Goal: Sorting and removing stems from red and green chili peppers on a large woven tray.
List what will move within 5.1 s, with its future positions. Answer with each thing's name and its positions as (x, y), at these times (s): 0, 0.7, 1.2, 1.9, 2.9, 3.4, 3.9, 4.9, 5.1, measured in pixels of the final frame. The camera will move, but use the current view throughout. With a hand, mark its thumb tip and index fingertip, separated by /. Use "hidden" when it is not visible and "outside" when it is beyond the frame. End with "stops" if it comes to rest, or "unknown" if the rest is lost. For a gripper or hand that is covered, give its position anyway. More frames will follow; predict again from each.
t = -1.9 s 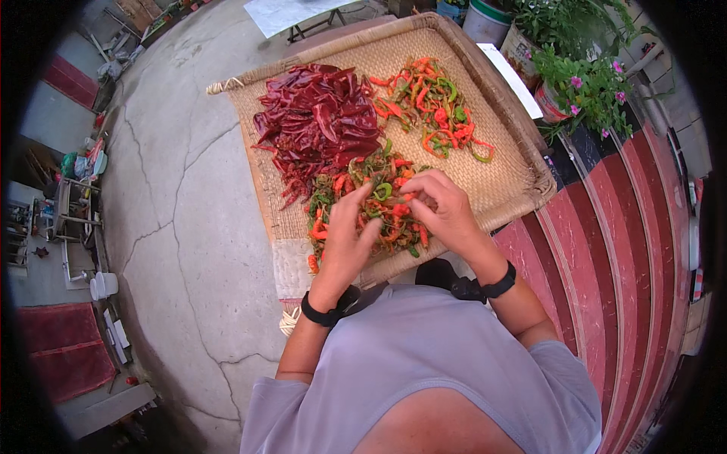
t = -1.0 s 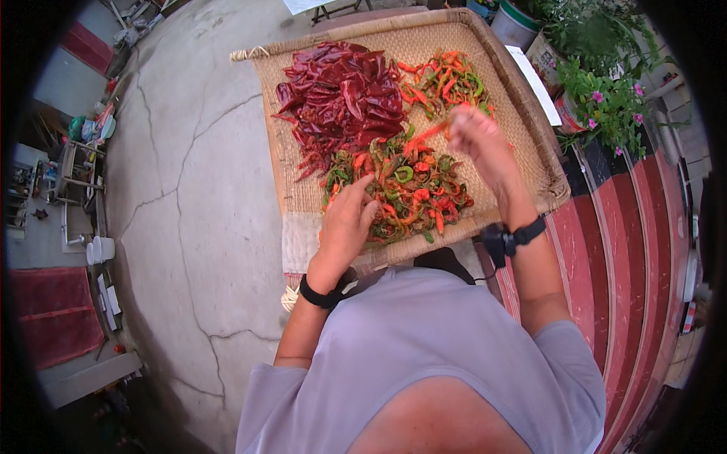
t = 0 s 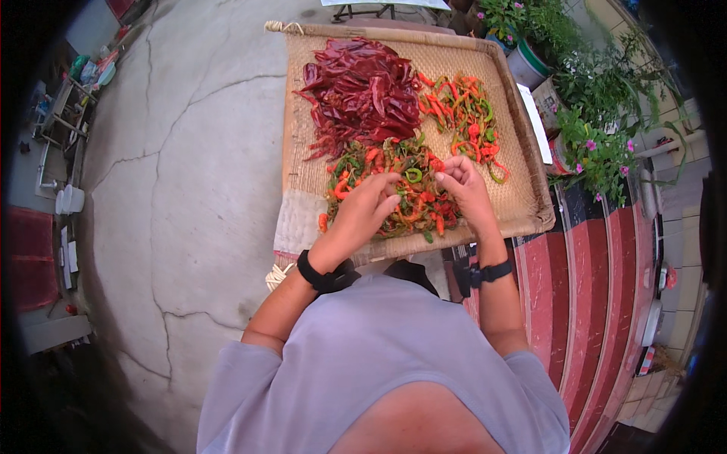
small red chili: (436, 166) (401, 181) (402, 183) hidden hidden hidden hidden hidden hidden
stubby orange chili: hidden (428, 215) (428, 215) (460, 179) hidden hidden hidden hidden hidden
tapered red chili: hidden hidden hidden hidden hidden (431, 159) (423, 187) (451, 179) (482, 160)
left hand: (396, 200)/(397, 180) (395, 171)/(394, 172) (392, 178)/(391, 180) (443, 187)/(438, 185) (412, 178)/(412, 180) (413, 188)/(413, 187) (428, 196)/(424, 192) (408, 195)/(402, 197) (408, 190)/(402, 191)
right hand: (439, 176)/(443, 169) (413, 183)/(407, 180) (411, 190)/(406, 194) (469, 145)/(462, 150) (489, 139)/(491, 131) (437, 162)/(427, 148) (435, 175)/(428, 180) (470, 166)/(462, 169) (494, 153)/(488, 152)

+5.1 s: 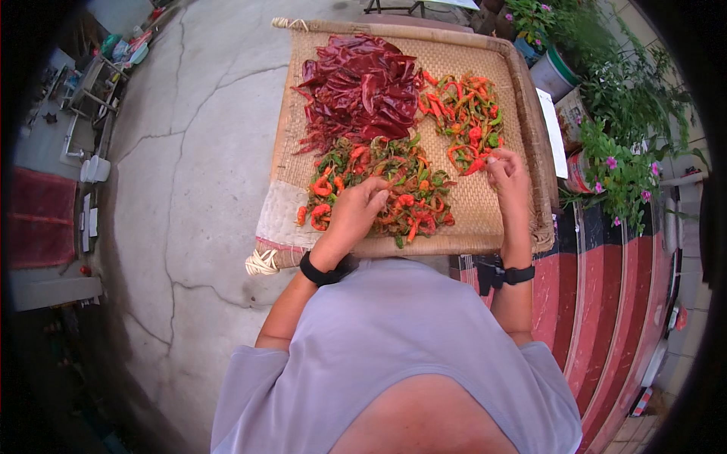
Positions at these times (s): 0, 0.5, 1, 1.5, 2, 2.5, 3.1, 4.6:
thin brownish chili: hidden (407, 196) (443, 171) hidden hidden hidden hidden hidden
curled green chili: (397, 176) (397, 176) (397, 176) (397, 176) (404, 175) (399, 202) hidden hidden
left hand: (386, 191)/(382, 192) (393, 205)/(391, 205) (386, 186)/(384, 183) (393, 184)/(389, 175) (390, 184)/(391, 178) (386, 195)/(386, 188) (397, 212)/(398, 205) (384, 227)/(388, 220)
right hand: (486, 158)/(480, 158) (421, 185)/(413, 187) (463, 166)/(455, 165) (439, 187)/(436, 177) (421, 171)/(418, 164) (409, 197)/(402, 186) (488, 160)/(488, 151) (426, 155)/(427, 149)

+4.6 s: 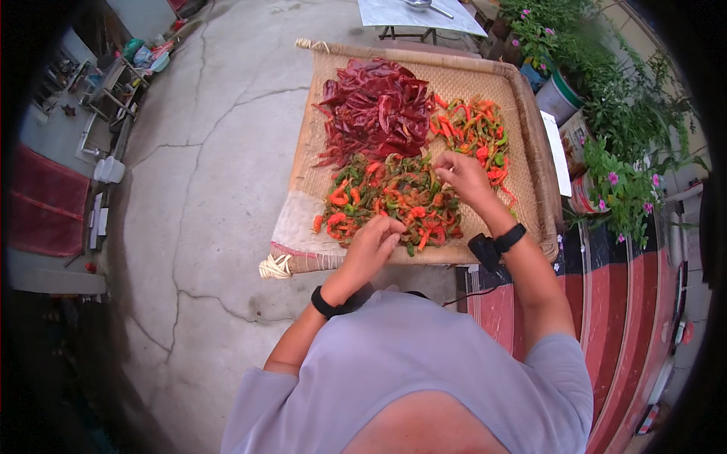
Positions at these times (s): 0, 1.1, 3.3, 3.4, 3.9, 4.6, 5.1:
long slender orange chili: hidden (444, 201) (500, 168) (500, 168) hidden hidden hidden
left hand: (397, 237)/(400, 231) (415, 208)/(423, 204) (403, 215)/(403, 213) (394, 212)/(398, 209) (382, 202)/(389, 197) (375, 212)/(386, 215) (381, 224)/(386, 221)
right hand: (438, 172)/(439, 167) (470, 183)/(466, 181) (471, 193)/(470, 178) (455, 196)/(452, 183) (465, 165)/(466, 162) (410, 225)/(410, 221) (466, 217)/(470, 207)

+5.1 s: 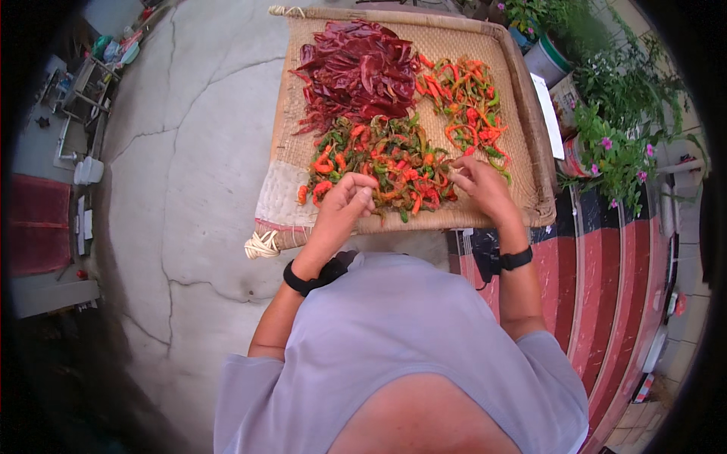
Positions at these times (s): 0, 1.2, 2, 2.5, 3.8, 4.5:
curved brownish-red chili: hidden hidden (437, 181) (452, 159) hidden hidden
left hand: (370, 190)/(376, 186) (431, 180)/(443, 179) (413, 185)/(418, 182) (412, 180)/(414, 171) (408, 174)/(411, 172) (403, 151)/(409, 152)
right hand: (459, 178)/(462, 168) (467, 162)/(462, 159) (443, 187)/(443, 179) (456, 177)/(455, 173) (439, 179)/(442, 174) (428, 178)/(419, 173)

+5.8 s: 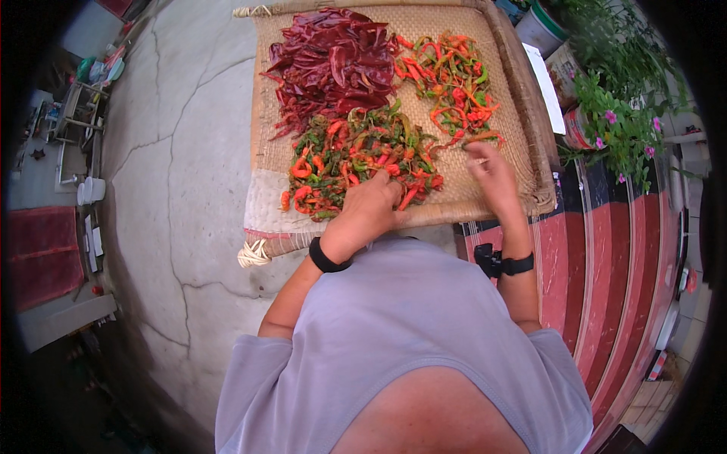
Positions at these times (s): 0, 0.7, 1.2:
small dark orange chili: hidden (395, 176) (426, 168)
left hand: (404, 214)/(393, 203) (383, 166)/(390, 166) (378, 154)/(386, 146)
right hand: (478, 156)/(481, 141) (405, 190)/(396, 177) (426, 179)/(413, 169)

